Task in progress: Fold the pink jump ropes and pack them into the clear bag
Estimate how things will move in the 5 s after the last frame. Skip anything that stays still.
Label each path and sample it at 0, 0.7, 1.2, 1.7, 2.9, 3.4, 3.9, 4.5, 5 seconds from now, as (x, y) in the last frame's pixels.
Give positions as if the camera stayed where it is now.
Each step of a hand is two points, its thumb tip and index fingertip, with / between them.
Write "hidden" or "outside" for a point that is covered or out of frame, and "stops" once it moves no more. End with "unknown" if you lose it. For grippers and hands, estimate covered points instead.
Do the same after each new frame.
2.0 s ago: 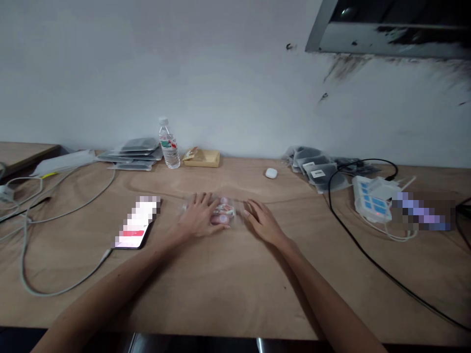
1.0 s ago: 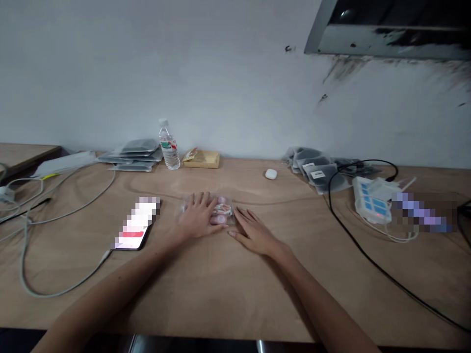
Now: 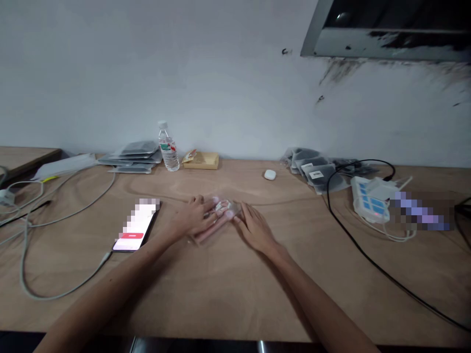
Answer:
pink beaded jump rope: (215, 221) (228, 215) (228, 215) (228, 215) (229, 222) (233, 225) (225, 217) (219, 213) (216, 215)
clear plastic bag: (213, 222) (228, 216) (228, 216) (228, 216) (229, 223) (233, 227) (223, 219) (217, 213) (215, 215)
left hand: (220, 214)/(219, 204) (209, 210)/(213, 200) (209, 217)/(215, 203) (209, 217)/(213, 202) (220, 228)/(215, 202) (223, 236)/(219, 206) (211, 210)/(209, 200) (222, 227)/(219, 200) (217, 231)/(218, 202)
right hand: (234, 219)/(236, 201) (247, 215)/(241, 203) (247, 219)/(242, 205) (247, 219)/(243, 205) (246, 217)/(247, 197) (247, 218)/(246, 197) (247, 214)/(246, 200) (240, 225)/(235, 209) (236, 230)/(234, 205)

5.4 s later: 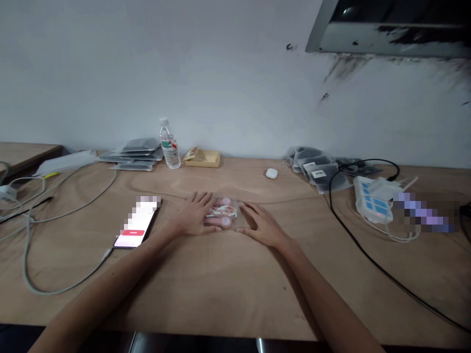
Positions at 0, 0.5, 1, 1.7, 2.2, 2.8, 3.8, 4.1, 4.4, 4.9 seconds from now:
pink beaded jump rope: (216, 214) (217, 217) (224, 218) (232, 213) (232, 214) (243, 212) (252, 206) (251, 211) (230, 217) (223, 215)
clear plastic bag: (216, 214) (216, 216) (219, 216) (218, 211) (215, 212) (215, 211) (210, 201) (204, 191) (221, 184) (224, 182)
left hand: (220, 230)/(220, 202) (219, 232)/(223, 204) (224, 238)/(229, 208) (216, 230)/(219, 201) (217, 232)/(221, 203) (216, 228)/(217, 199) (212, 212)/(207, 207) (205, 199)/(203, 190) (219, 198)/(217, 188) (222, 220)/(227, 204)
right hand: (238, 230)/(239, 206) (242, 222)/(238, 210) (239, 224)/(238, 216) (254, 212)/(254, 210) (241, 228)/(240, 201) (253, 221)/(248, 207) (255, 214)/(254, 200) (254, 220)/(248, 206) (236, 223)/(230, 208) (229, 216)/(225, 204)

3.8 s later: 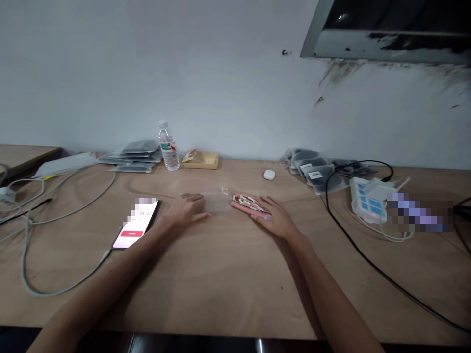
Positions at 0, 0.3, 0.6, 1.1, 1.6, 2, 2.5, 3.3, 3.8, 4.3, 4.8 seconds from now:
pink beaded jump rope: (250, 207) (249, 211) (229, 218) (221, 216) (226, 218) stops
clear plastic bag: (208, 202) (203, 192) (220, 185) stops
left hand: (210, 213)/(205, 208) (204, 200)/(202, 191) (217, 199)/(215, 190) (220, 220)/(226, 204) (217, 226)/(218, 211) (217, 227)/(217, 209) (220, 227)/(213, 205) (216, 223)/(211, 202) (219, 223)/(216, 203) (217, 220)/(220, 203) (233, 230)/(235, 206)
right hand: (253, 215)/(252, 201) (251, 221)/(246, 207) (234, 224)/(228, 209) (227, 216)/(223, 205) (241, 217)/(234, 206) (239, 226)/(236, 204) (238, 228)/(234, 204) (240, 227)/(237, 204) stops

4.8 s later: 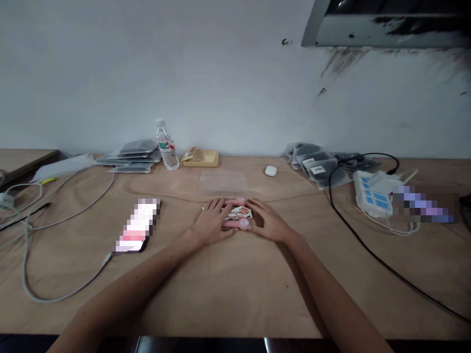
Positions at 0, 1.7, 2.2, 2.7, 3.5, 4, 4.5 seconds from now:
right hand: (244, 227)/(242, 203) (235, 190)/(216, 187) (234, 194)/(212, 190) (233, 192)/(214, 187) (233, 191)/(211, 189) (232, 191)/(212, 187) (233, 191)/(213, 193)

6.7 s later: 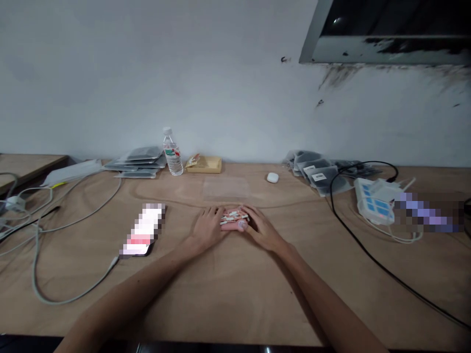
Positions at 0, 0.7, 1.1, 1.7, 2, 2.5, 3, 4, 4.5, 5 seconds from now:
pink beaded jump rope: (230, 220) (229, 220) (231, 219) (232, 219) (232, 220) (238, 221) (247, 218) (245, 223) (246, 221) (247, 219)
clear plastic bag: (227, 187) (227, 187) (227, 187) (227, 187) (227, 187) (227, 187) (216, 194) (205, 200) (205, 214) (209, 218)
left hand: (234, 227)/(228, 215) (229, 233)/(228, 211) (230, 230)/(229, 210) (230, 230)/(229, 210) (229, 230)/(229, 211) (222, 217)/(221, 198) (206, 201)/(204, 194) (209, 207)/(205, 190) (219, 231)/(217, 200) (224, 237)/(221, 203)
right hand: (242, 223)/(238, 207) (243, 228)/(241, 206) (244, 226)/(240, 208) (243, 226)/(241, 205) (243, 226)/(241, 206) (244, 230)/(238, 211) (249, 230)/(247, 207) (252, 233)/(246, 214) (249, 232)/(245, 211) (249, 230)/(246, 210)

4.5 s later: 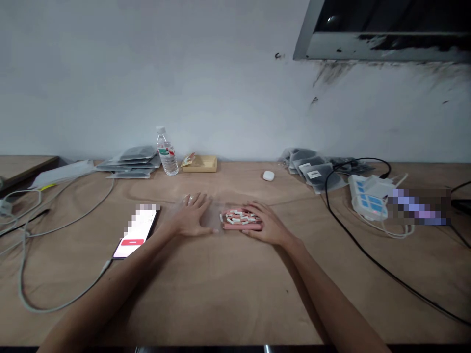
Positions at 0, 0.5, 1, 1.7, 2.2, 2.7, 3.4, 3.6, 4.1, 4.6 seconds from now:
pink beaded jump rope: (241, 220) (243, 218) (242, 218) (237, 222) (232, 221) (228, 220) (218, 223) stops
clear plastic bag: (200, 215) (204, 218) (205, 219) (209, 220) (209, 220) (208, 219) (211, 222) stops
left hand: (215, 231)/(213, 199) (219, 237)/(217, 203) (221, 237)/(216, 204) (224, 241)/(221, 208) (224, 241)/(223, 207) (220, 240)/(222, 206) (228, 245)/(225, 212) stops
right hand: (245, 231)/(241, 210) (245, 229)/(241, 209) (245, 227)/(240, 210) (243, 230)/(236, 214) (250, 218)/(248, 201) (245, 236)/(239, 208) (231, 236)/(229, 213) (228, 234)/(228, 214) (239, 226)/(241, 205) (241, 225)/(235, 214)

